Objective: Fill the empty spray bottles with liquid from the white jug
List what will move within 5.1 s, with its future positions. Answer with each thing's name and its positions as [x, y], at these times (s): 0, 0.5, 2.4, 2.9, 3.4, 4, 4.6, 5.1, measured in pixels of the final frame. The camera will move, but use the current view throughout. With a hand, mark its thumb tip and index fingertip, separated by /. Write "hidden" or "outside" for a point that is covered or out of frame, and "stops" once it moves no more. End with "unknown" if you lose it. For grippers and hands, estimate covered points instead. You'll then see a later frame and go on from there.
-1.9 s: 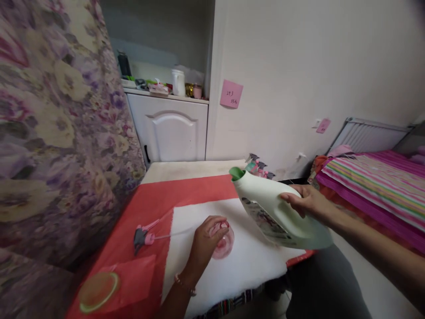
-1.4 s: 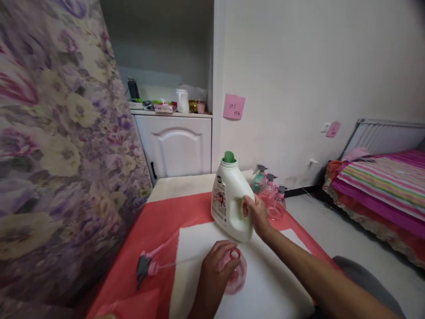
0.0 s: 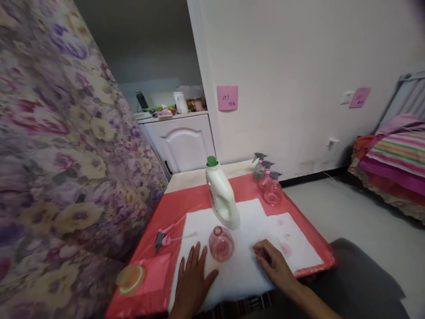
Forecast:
grey and pink trigger spray head: [161, 240] [161, 240] hidden [167, 220] [195, 220] [214, 223] stops
right hand: [258, 255]/[254, 252] [260, 264]/[255, 260] [257, 267]/[253, 266] stops

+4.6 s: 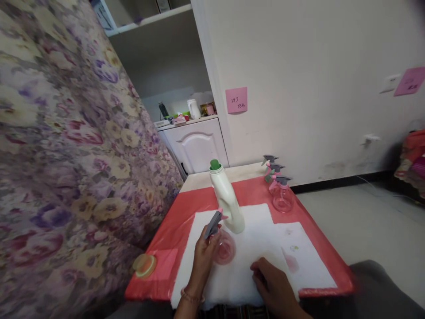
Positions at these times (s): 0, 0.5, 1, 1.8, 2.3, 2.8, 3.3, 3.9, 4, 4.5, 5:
clear pink spray bottle: [224, 248] [224, 248] [224, 248] [219, 252] [218, 254] stops
left hand: [219, 233]/[217, 221] [219, 235]/[219, 224] [219, 235]/[218, 227] [218, 237]/[219, 228] [218, 241]/[217, 226] [211, 223]/[213, 219] [212, 222]/[214, 218] [213, 223]/[213, 222] [213, 223]/[211, 225] [213, 224]/[208, 230] [212, 224]/[209, 232]
right hand: [258, 277]/[253, 274] [259, 277]/[253, 275] [259, 276]/[253, 273] [225, 242]/[218, 232] [219, 240]/[216, 233] [219, 237]/[216, 233] [216, 239]/[212, 230] stops

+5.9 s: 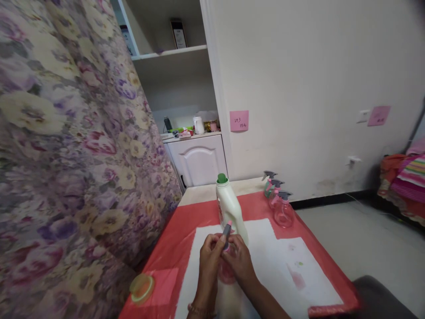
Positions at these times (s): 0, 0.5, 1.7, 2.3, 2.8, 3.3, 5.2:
clear pink spray bottle: [226, 269] [226, 267] [237, 274] [250, 278] [255, 278] [261, 271] [291, 225]
grey and pink trigger spray head: [226, 235] [224, 233] [227, 244] [246, 248] [252, 246] [257, 243] [291, 206]
left hand: [225, 237]/[223, 245] [223, 239]/[222, 238] [228, 267]/[227, 259] [239, 277]/[238, 261] [246, 286]/[245, 272] [224, 274]/[221, 261] unknown
right hand: [221, 250]/[223, 244] [222, 251]/[222, 243] [233, 281]/[232, 251] [256, 285]/[252, 251] [260, 286]/[255, 251] [261, 284]/[265, 254] [287, 230]/[296, 214]

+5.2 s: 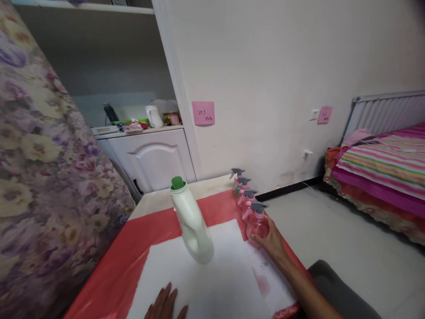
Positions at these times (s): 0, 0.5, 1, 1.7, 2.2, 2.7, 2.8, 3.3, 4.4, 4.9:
clear pink spray bottle: [258, 229] [259, 231] [259, 231] [260, 231] [259, 230] [260, 234] [260, 238] stops

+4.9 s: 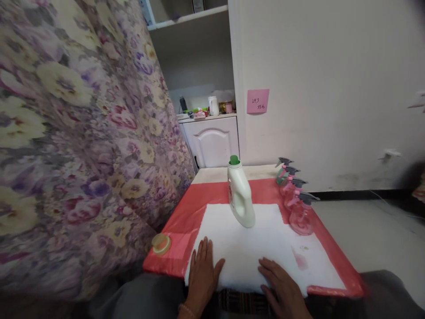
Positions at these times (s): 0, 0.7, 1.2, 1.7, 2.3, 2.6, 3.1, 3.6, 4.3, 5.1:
left hand: [220, 259]/[210, 242] [218, 256]/[212, 240] [240, 275]/[237, 252] [221, 280]/[223, 260] [193, 278]/[187, 274] [194, 282]/[183, 271] [190, 265]/[191, 259] [194, 260]/[190, 251] [236, 285]/[246, 261] [201, 288]/[206, 260]
right hand: [268, 284]/[259, 269] [274, 286]/[263, 269] [274, 299]/[260, 277] [292, 306]/[290, 300] [298, 296]/[299, 303] [302, 295]/[305, 290] [300, 269]/[296, 260] [302, 263]/[301, 253] [248, 289]/[245, 259] [273, 292]/[273, 266]

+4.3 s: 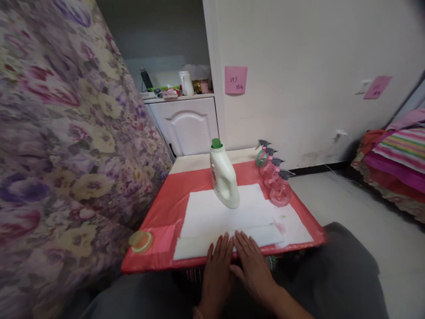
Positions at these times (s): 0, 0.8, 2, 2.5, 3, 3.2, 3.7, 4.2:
left hand: [226, 264]/[233, 240] [190, 277]/[193, 249] [191, 272]/[192, 245] [193, 265]/[191, 244] [187, 252]/[189, 241] [183, 248]/[186, 240] [181, 244]/[186, 240] [180, 247]/[185, 244]
right hand: [237, 265]/[232, 239] [259, 261]/[258, 239] [266, 253]/[263, 236] [268, 252]/[264, 238] [277, 231]/[271, 224] [276, 227]/[270, 222] [275, 227]/[271, 224] [275, 229]/[272, 228]

